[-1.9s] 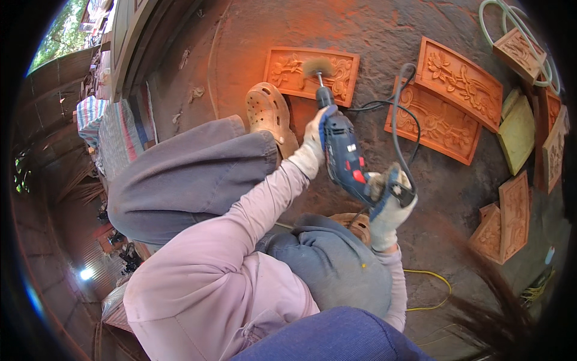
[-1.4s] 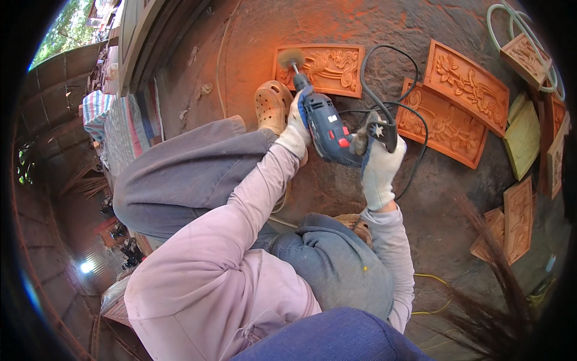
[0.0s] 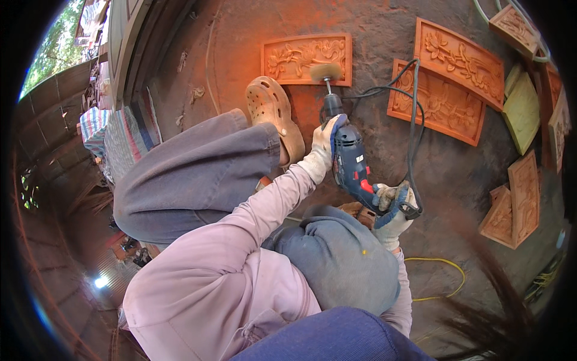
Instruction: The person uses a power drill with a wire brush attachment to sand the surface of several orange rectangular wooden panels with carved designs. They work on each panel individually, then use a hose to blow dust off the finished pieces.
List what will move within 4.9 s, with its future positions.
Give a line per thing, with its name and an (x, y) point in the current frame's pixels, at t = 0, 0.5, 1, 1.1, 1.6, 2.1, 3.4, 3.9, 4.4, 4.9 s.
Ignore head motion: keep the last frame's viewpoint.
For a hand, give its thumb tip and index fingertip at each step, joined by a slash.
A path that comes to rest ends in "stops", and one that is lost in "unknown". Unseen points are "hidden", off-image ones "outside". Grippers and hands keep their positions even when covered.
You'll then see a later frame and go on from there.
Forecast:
power drill with wire brush: (349, 155) (360, 148) (365, 150) (365, 148) (382, 169) (404, 182) (461, 295) stops
air hose with green blow gun: (509, 18) (509, 18) (509, 18) (509, 18) (509, 18) (509, 18) hidden hidden (546, 276) (544, 251)
left hand: (340, 126)/(343, 118) (344, 101)/(354, 107) (344, 100)/(353, 110) (344, 99)/(355, 110) (348, 107)/(356, 119) (357, 119)/(364, 126) unknown
right hand: (404, 188)/(391, 194) (424, 171)/(411, 185) (393, 174)/(389, 170) (386, 173)/(386, 167) (398, 182)/(396, 179) (411, 199)/(411, 204) (426, 287)/(426, 281) unknown

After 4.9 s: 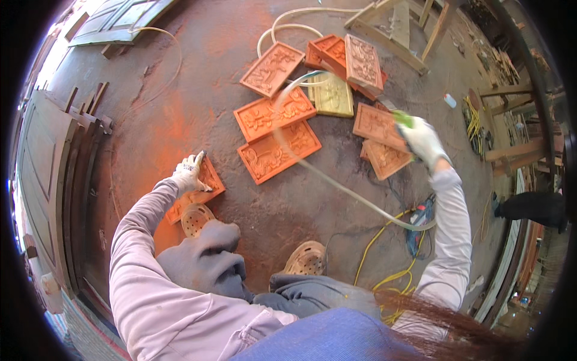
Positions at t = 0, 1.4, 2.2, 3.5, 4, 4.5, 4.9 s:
air hose with green blow gun: (405, 121) (288, 191) (282, 121) (335, 130) (356, 194) (427, 201) (421, 159)
orange carved wooden panel: (196, 190) (197, 194) (208, 151) (214, 129) stops
orange carved wooden panel: (274, 112) (274, 112) (274, 112) (274, 111) (241, 104) (238, 99) (238, 99)
left hand: (208, 193)/(201, 155) (213, 215)/(211, 171) (180, 115)/(194, 116) (266, 141)/(262, 110) (217, 108)/(212, 91) (319, 120)/(318, 113) (358, 71)/(352, 84)
right hand: (402, 120)/(410, 125) (303, 205)/(310, 193) (290, 125)/(293, 120) (342, 145)/(353, 140) (344, 216)/(355, 211) (422, 209)/(419, 212) (417, 169)/(409, 174)

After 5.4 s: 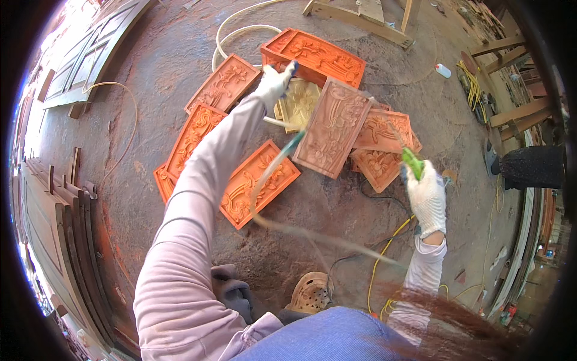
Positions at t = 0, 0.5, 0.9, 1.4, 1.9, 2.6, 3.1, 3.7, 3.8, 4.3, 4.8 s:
air hose with green blow gun: (412, 163) (407, 154) (440, 138) (400, 109) (400, 209) (388, 200) (385, 213) (340, 282) (340, 317) (291, 263) (208, 343)
orange carved wooden panel: (315, 57) (303, 66) (284, 108) (286, 117) (273, 106) (263, 107) (227, 118) stops
left hand: (298, 67)/(282, 74) (279, 85)/(277, 84) (243, 120)/(240, 112) (237, 129)/(247, 105) (270, 154)/(274, 125) (271, 153)/(271, 142) (341, 161)/(332, 138) (138, 203)/(158, 246) (80, 259)/(115, 317) (88, 318)/(103, 310) outside
right hand: (407, 169)/(416, 173) (403, 159)/(416, 162) (431, 143)/(441, 139) (393, 110)/(407, 120) (409, 199)/(396, 204) (395, 194)/(375, 200) (396, 207)/(375, 207) (378, 262)/(350, 263) (375, 283)/(352, 283) (267, 261)/(276, 274) (183, 325)/(196, 338)

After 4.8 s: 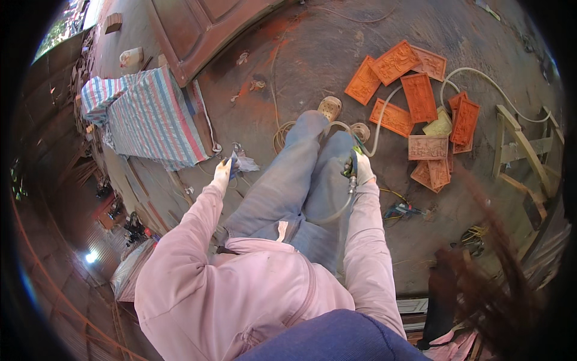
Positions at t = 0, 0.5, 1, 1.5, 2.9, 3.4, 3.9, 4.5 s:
air hose with green blow gun: (354, 161) (368, 94) hidden outside outside hidden hidden hidden
left hand: (233, 158)/(236, 159) (266, 175)/(268, 174) (233, 110)/(235, 111) (241, 92)/(246, 94) (313, 152)/(321, 154) (397, 137)/(403, 135) (261, 209)/(263, 191) (231, 224)/(231, 217)
right hand: (352, 149)/(350, 154) (368, 82)/(366, 91) unknown

